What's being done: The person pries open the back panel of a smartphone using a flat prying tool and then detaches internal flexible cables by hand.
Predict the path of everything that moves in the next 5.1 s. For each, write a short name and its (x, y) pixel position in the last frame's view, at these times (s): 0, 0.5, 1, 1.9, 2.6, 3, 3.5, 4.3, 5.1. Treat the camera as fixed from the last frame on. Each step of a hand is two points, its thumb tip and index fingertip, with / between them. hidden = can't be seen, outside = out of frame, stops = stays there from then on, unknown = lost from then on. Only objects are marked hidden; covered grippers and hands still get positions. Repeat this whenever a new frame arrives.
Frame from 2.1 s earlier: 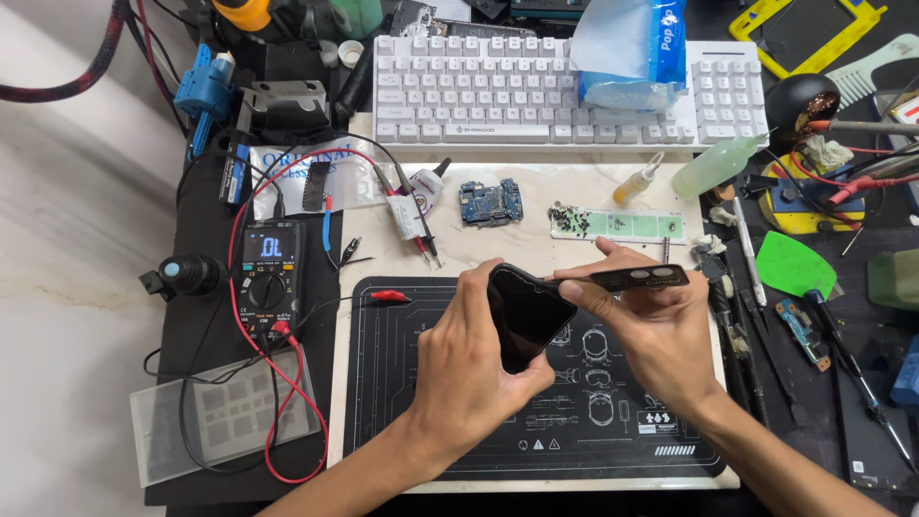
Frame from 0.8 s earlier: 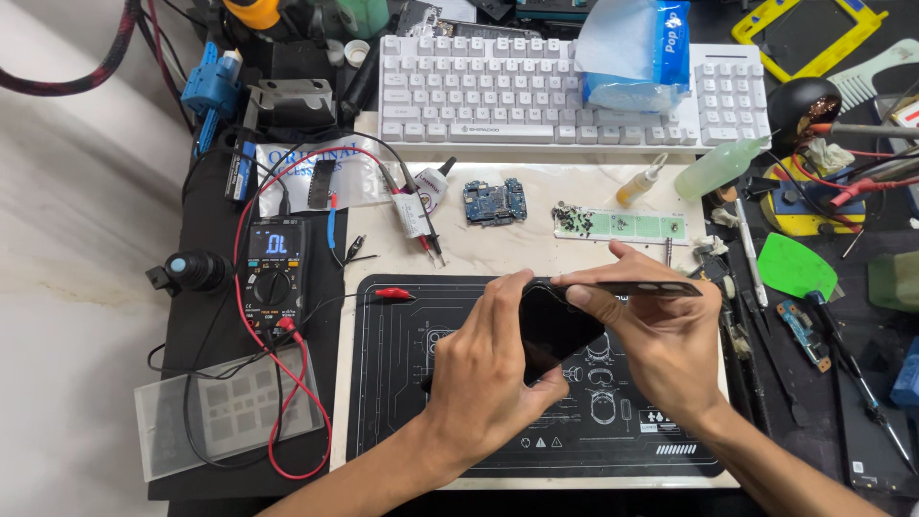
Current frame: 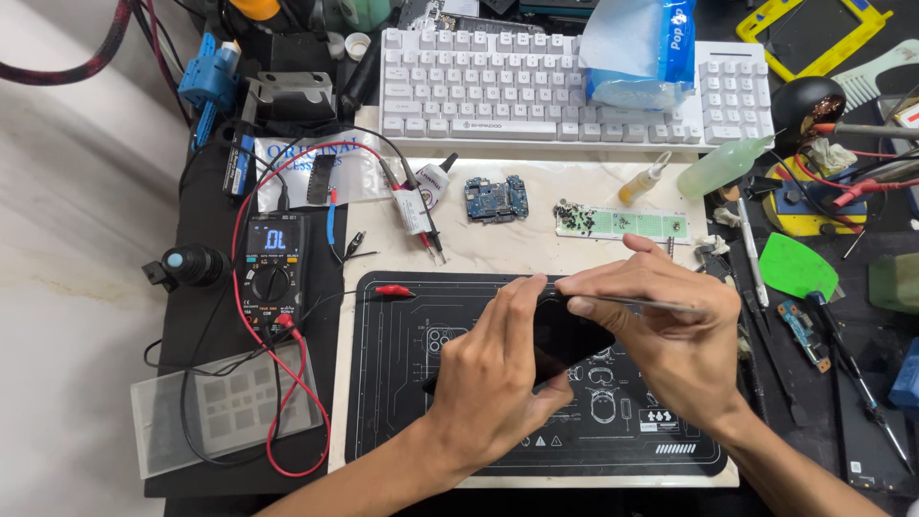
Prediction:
flat metal pry tool with black handle: (635, 302) (635, 308) (632, 306) (607, 282) (618, 300) (623, 313) (619, 324) (539, 342) (579, 311)
phone display panel with orange flex cable: (546, 339) (545, 345) (542, 342) (471, 326) (483, 325) (497, 324) (487, 319) (474, 331) (486, 325)
black smartphone body frame: (543, 339) (542, 345) (539, 342) (471, 320) (483, 319) (497, 320) (486, 315) (474, 327) (486, 318)
left hand: (559, 379)/(536, 280) (558, 387)/(539, 284) (552, 377)/(530, 284) (479, 338)/(494, 271) (470, 338)/(503, 283) (485, 344)/(470, 312) (482, 339)/(468, 314) (477, 346)/(465, 321) (478, 339)/(461, 314)
right hand: (581, 310)/(578, 297) (582, 318)/(577, 303) (579, 318)/(576, 302) (569, 301)/(565, 287) (593, 325)/(578, 304) (597, 344)/(587, 317) (588, 335)/(576, 315) (522, 356)/(500, 338) (574, 334)/(563, 312)

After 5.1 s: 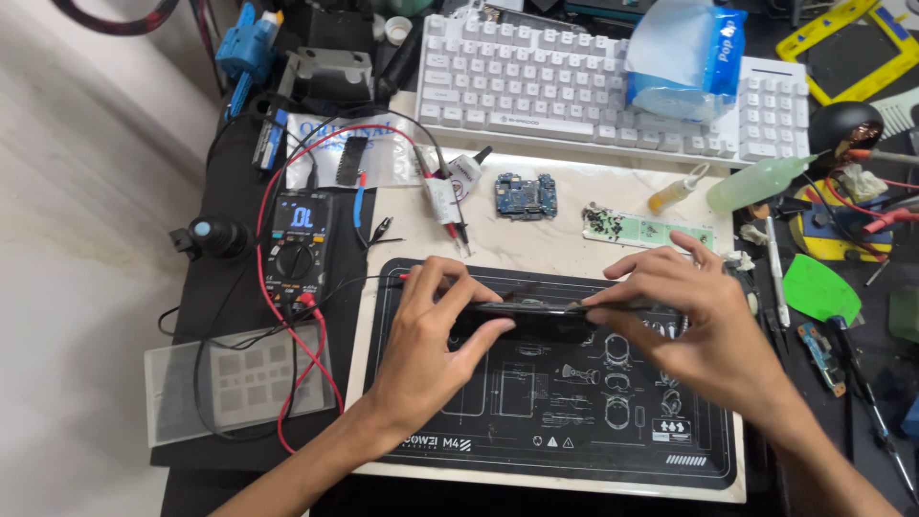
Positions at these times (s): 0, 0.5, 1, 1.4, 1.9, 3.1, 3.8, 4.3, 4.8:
flat metal pry tool with black handle: (610, 306) (626, 257) (629, 286) (614, 326) (601, 387) (601, 387) (601, 381) (492, 418) (462, 410)
phone display panel with orange flex cable: (514, 314) (522, 304) (521, 275) (528, 286) (531, 309) (524, 306) (526, 310) (529, 305) (534, 314)
black smartphone body frame: (514, 307) (522, 307) (521, 278) (528, 290) (531, 312) (524, 310) (526, 314) (529, 310) (534, 317)
left hand: (505, 328)/(489, 302) (530, 353)/(524, 259) (542, 317)/(525, 224) (545, 338)/(537, 243) (543, 361)/(565, 261) (515, 378)/(523, 356) (594, 427)/(601, 393) (512, 475)/(525, 425) (550, 366)/(563, 276)
right hand: (602, 329)/(593, 307) (627, 254)/(611, 248) (630, 287)/(624, 277) (598, 341)/(608, 266) (586, 372)/(582, 271) (577, 369)/(578, 267) (582, 367)/(577, 271) (584, 363)/(585, 265) (579, 370)/(579, 270)

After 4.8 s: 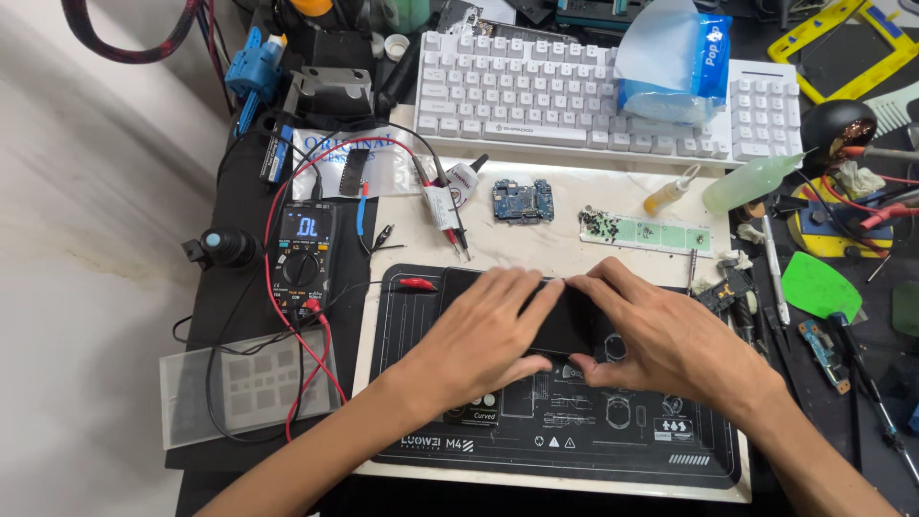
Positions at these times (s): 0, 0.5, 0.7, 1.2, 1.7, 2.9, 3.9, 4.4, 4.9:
left hand: (545, 366)/(555, 277) (550, 360)/(561, 269) (550, 360)/(560, 273) (549, 361)/(555, 273) (547, 360)/(554, 273) (549, 360)/(578, 302) (549, 361)/(572, 327) stops

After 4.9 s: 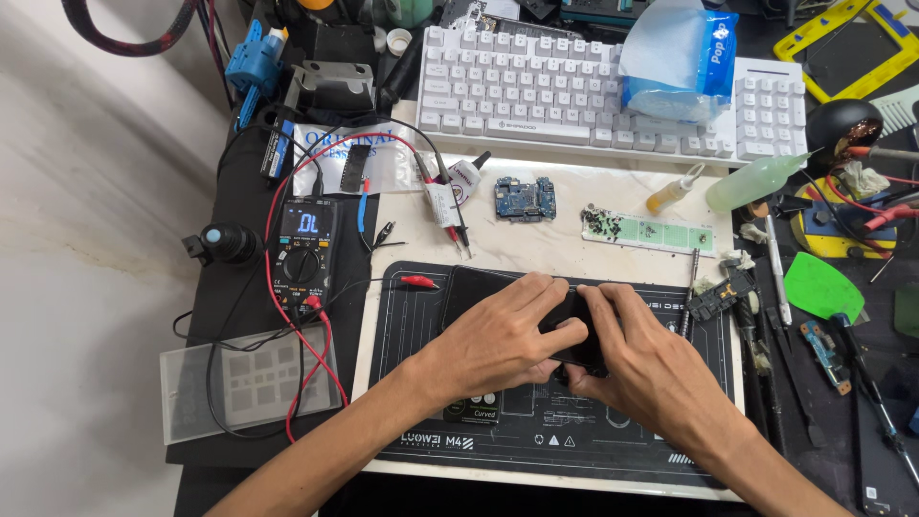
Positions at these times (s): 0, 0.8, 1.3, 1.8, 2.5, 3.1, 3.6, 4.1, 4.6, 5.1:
left hand: (550, 365)/(570, 327) (557, 363)/(583, 283) (564, 363)/(571, 283) (566, 363)/(570, 282) (556, 370)/(577, 308) (565, 342)/(565, 325) (565, 346)/(567, 325) (564, 347)/(567, 328) (464, 328)/(455, 216) (410, 216)/(402, 160)
right hand: (571, 372)/(587, 284) (573, 362)/(580, 269) (579, 365)/(581, 276) (581, 364)/(579, 275) (583, 373)/(580, 280) (575, 376)/(588, 288) (575, 377)/(587, 292) (576, 381)/(586, 292) (578, 376)/(584, 291) (612, 344)/(588, 328)

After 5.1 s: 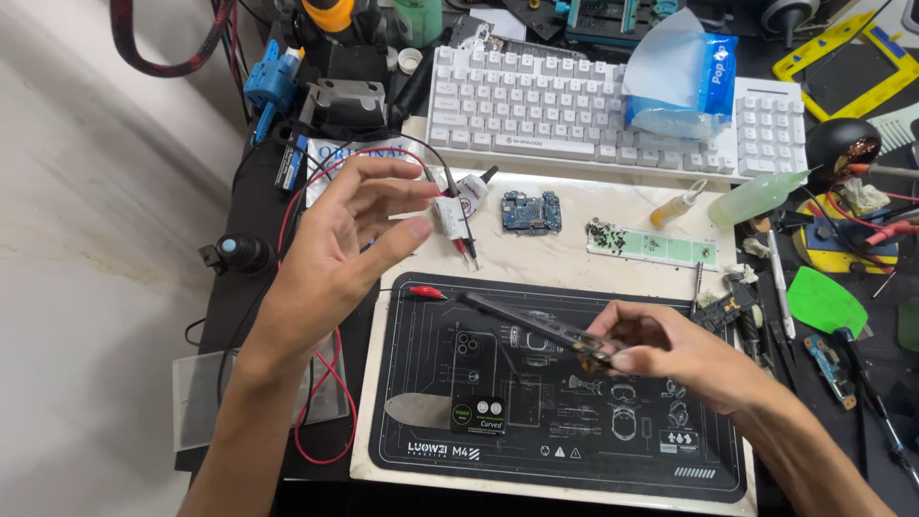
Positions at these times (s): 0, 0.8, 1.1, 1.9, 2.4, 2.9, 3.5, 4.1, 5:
phone display panel with orange flex cable: (543, 326) (551, 282) (554, 304) (555, 304) (551, 293) (560, 294) (572, 289) (577, 281) (615, 246)
black smartphone body frame: (538, 330) (547, 285) (550, 304) (546, 305) (535, 317) (534, 340) (525, 311) (506, 273) (494, 258)
left hand: (423, 230)/(415, 176) (551, 330)/(526, 231) (548, 360)/(533, 246) (541, 345)/(521, 239) (516, 346)/(513, 269) (506, 357)/(514, 282) (514, 332)/(509, 266) (512, 294)/(495, 221) (493, 283)/(479, 208)
right hand: (618, 359)/(592, 343) (590, 373)/(590, 297) (586, 390)/(593, 278) (582, 374)/(604, 291) (589, 395)/(607, 309) (612, 389)/(623, 296) (625, 373)/(630, 288) (621, 363)/(638, 287) (662, 324)/(663, 270)

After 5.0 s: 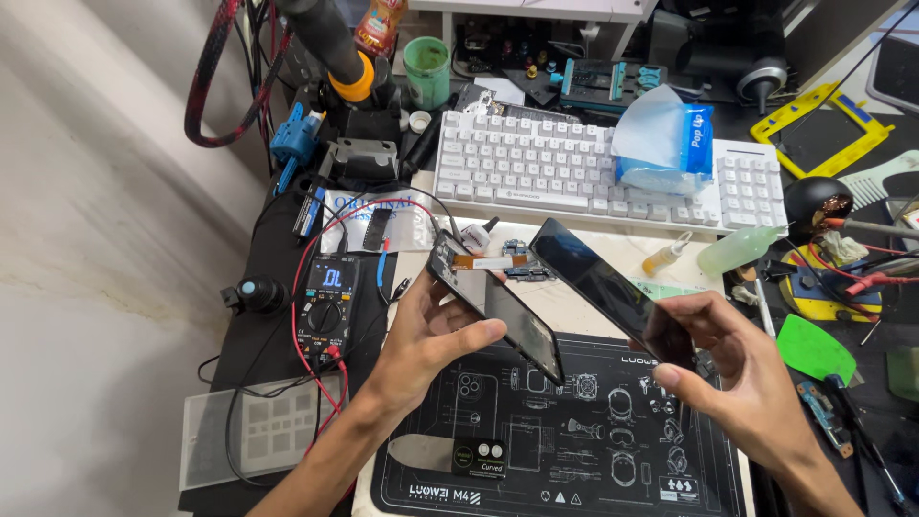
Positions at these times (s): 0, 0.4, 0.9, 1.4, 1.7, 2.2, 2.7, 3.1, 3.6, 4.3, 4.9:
phone display panel with orange flex cable: (610, 294) (640, 272) (707, 237) (699, 285) (628, 310) (611, 357) (586, 361) (585, 447) (578, 474) (600, 471) (603, 484)
black smartphone body frame: (495, 306) (487, 297) (477, 292) (513, 374) (522, 402) stops
left hand: (495, 329)/(482, 258) (482, 317)/(471, 251) (469, 308)/(461, 247) (503, 345)/(515, 328) (527, 378)/(533, 346) (502, 374)/(497, 319) (504, 345)/(526, 340) (550, 409)/(554, 413) (568, 439)/(552, 444) (568, 418)/(572, 427) (574, 436)/(577, 444)
right hand: (658, 371)/(657, 318) (690, 345)/(672, 303) (762, 299)/(713, 281) (820, 339)/(679, 311) (707, 322)/(622, 345) (674, 375)/(643, 354) (633, 399)/(601, 394) (604, 437)/(593, 400) (595, 437)/(595, 423) (603, 409)/(612, 406) (666, 360)/(654, 378)

